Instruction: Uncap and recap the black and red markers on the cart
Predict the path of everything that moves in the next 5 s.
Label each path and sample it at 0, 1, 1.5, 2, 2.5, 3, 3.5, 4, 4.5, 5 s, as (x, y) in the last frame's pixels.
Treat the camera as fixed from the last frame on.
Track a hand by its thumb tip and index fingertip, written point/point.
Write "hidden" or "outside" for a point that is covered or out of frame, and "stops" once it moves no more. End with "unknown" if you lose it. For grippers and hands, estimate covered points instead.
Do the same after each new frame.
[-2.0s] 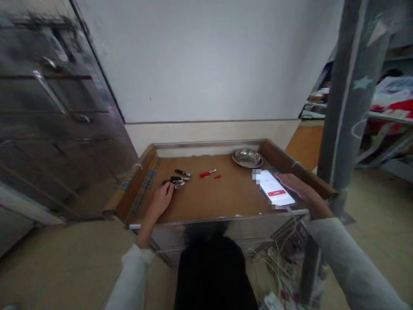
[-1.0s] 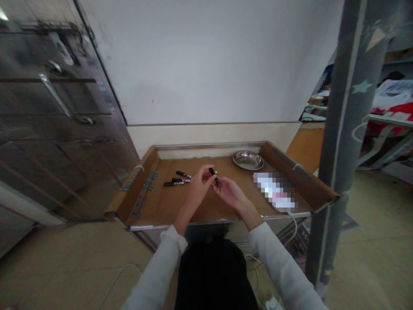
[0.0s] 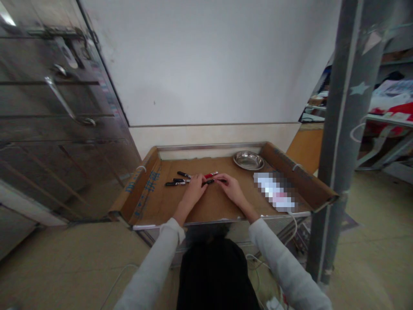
black marker: (176, 183) (176, 183) (176, 183) (173, 188) (203, 182) (199, 177) (208, 182) (212, 182) stops
black marker: (182, 180) (182, 180) (182, 180) (182, 180) (182, 180) (182, 180) (182, 180) (182, 180) (180, 182) (191, 190)
small black marker cap: hidden hidden hidden hidden hidden (217, 192) (218, 189) (219, 186) (220, 184) hidden
left hand: (206, 185)/(206, 183) (207, 182)/(208, 177) (207, 181)/(209, 176) (172, 189)/(173, 187) (205, 180)/(202, 174) (192, 173)/(190, 166) (208, 186)/(210, 186) (210, 186)/(211, 186) (198, 180)/(201, 179) (189, 192)/(189, 191)
right hand: (216, 181)/(214, 179) (222, 177)/(221, 176) (221, 174)/(221, 175) (217, 172)/(215, 174) (209, 183)/(207, 182) (215, 186)/(212, 183) (215, 188)/(209, 183) (218, 186)/(215, 186) (224, 183)/(221, 183) (203, 185)/(202, 184)

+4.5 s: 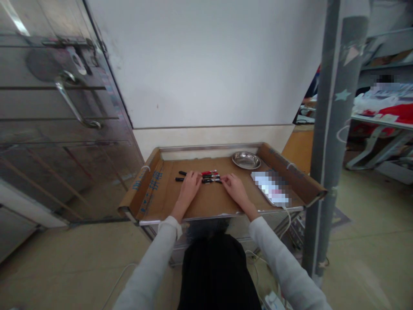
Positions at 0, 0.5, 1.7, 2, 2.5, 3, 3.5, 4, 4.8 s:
black marker: (183, 180) (194, 187) (211, 183) (209, 183) (213, 182) stops
black marker: (184, 173) (184, 173) (184, 173) (184, 173) (184, 173) (187, 175) (187, 180) (210, 179) (212, 189)
small black marker cap: hidden (203, 182) hidden hidden hidden (221, 186) (221, 186) hidden hidden
left hand: (199, 179)/(201, 177) (191, 189)/(190, 188) (210, 186)/(212, 185) (208, 190)/(211, 183) (209, 187)/(210, 186) (190, 179)/(192, 174) (186, 181)/(186, 181) (213, 179)/(210, 171) (212, 192)/(212, 190)
right hand: (224, 180)/(221, 181) (204, 183)/(203, 182) (219, 185)/(215, 182) (216, 187)/(211, 184) (220, 188)/(216, 181) (224, 182)/(222, 181) (226, 181)/(223, 181) (213, 181)/(210, 181) (228, 183)/(227, 178)

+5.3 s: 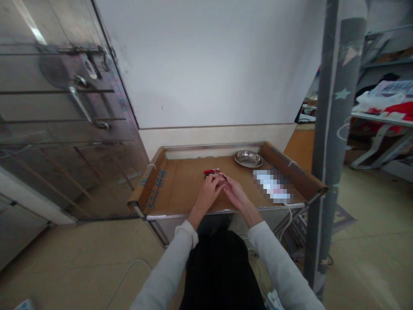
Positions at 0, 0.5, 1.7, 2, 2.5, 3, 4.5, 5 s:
black marker: (216, 181) (216, 183) (216, 185) (216, 185) (218, 184) (217, 181) (202, 176) (191, 178)
left hand: (224, 185)/(225, 181) (213, 189)/(211, 189) (195, 182)/(194, 179) (196, 182)/(198, 178) (217, 187)/(217, 187) (215, 183)/(216, 184) (202, 177)/(202, 175) (208, 181)/(207, 181)
right hand: (225, 176)/(221, 174) (225, 180)/(225, 181) (235, 183)/(233, 182) (232, 185)/(229, 181) (225, 186)/(225, 186) (221, 182)/(219, 183) (227, 183)/(222, 175) (227, 184)/(227, 182)

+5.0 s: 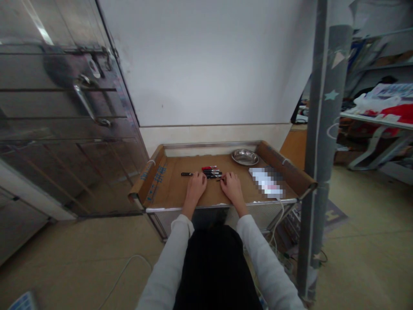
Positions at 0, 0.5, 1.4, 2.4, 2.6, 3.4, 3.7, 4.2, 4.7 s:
black marker: (214, 177) (213, 176) (214, 177) (212, 176) (212, 176) (211, 176) (209, 175) (192, 174) (189, 174)
left hand: (205, 177)/(204, 177) (209, 180)/(208, 180) (212, 180)/(212, 181) (211, 179)/(212, 179) (213, 179)/(215, 179) (213, 180)/(213, 179) (210, 178)/(211, 177) (193, 177)/(193, 175) (209, 177)/(210, 175)
right hand: (223, 180)/(223, 178) (221, 180)/(221, 180) (221, 180)/(218, 179) (220, 181)/(217, 179) (217, 182)/(214, 180) (222, 178)/(219, 177) (207, 189)/(213, 169) (225, 174)/(221, 173) (220, 177)/(220, 177)

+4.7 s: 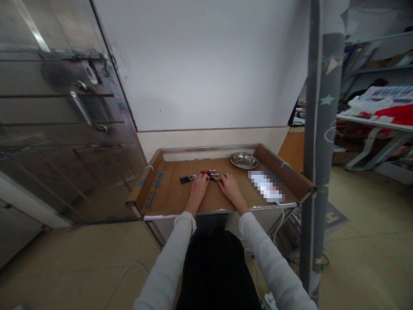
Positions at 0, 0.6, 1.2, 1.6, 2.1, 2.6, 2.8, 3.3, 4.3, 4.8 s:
black marker: (212, 177) (211, 180) (210, 181) (210, 179) (186, 181) stops
left hand: (208, 181)/(209, 179) (213, 179)/(213, 178) (214, 183)/(212, 182) (210, 181)/(210, 179) (195, 180)/(196, 176) (208, 178)/(209, 177) (210, 179)/(212, 180) (211, 180)/(212, 180) (214, 180)/(215, 173) (215, 181)/(216, 178)
right hand: (220, 182)/(220, 181) (216, 182)/(212, 181) (224, 180)/(222, 179) (218, 183)/(214, 168) (224, 180)/(223, 180) (219, 180)/(221, 180) (219, 180)/(220, 180) (222, 179)/(222, 179) (225, 178)/(224, 178) (220, 179)/(217, 176)

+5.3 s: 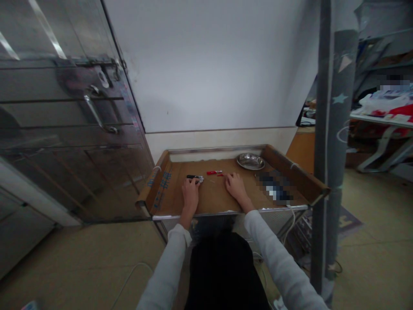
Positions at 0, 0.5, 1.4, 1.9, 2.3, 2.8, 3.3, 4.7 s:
red marker: (214, 172) (215, 173) (216, 171) (216, 177) (215, 177) (191, 181) (190, 184) (216, 173)
small red marker cap: (220, 176) (220, 176) (224, 179) (229, 176) hidden hidden hidden hidden
left hand: (198, 183)/(199, 181) (216, 180)/(217, 180) (216, 173)/(218, 168) (216, 180)/(218, 178) (214, 180)/(216, 178) (194, 185)/(196, 181) (208, 187)/(210, 187) (219, 173)/(220, 165)
right hand: (228, 179)/(225, 176) (224, 179)/(225, 179) (226, 181)/(224, 181) (230, 178)/(228, 178) (222, 185)/(219, 170) (221, 183)/(221, 178) (222, 183)/(221, 178) (221, 178)/(217, 177)

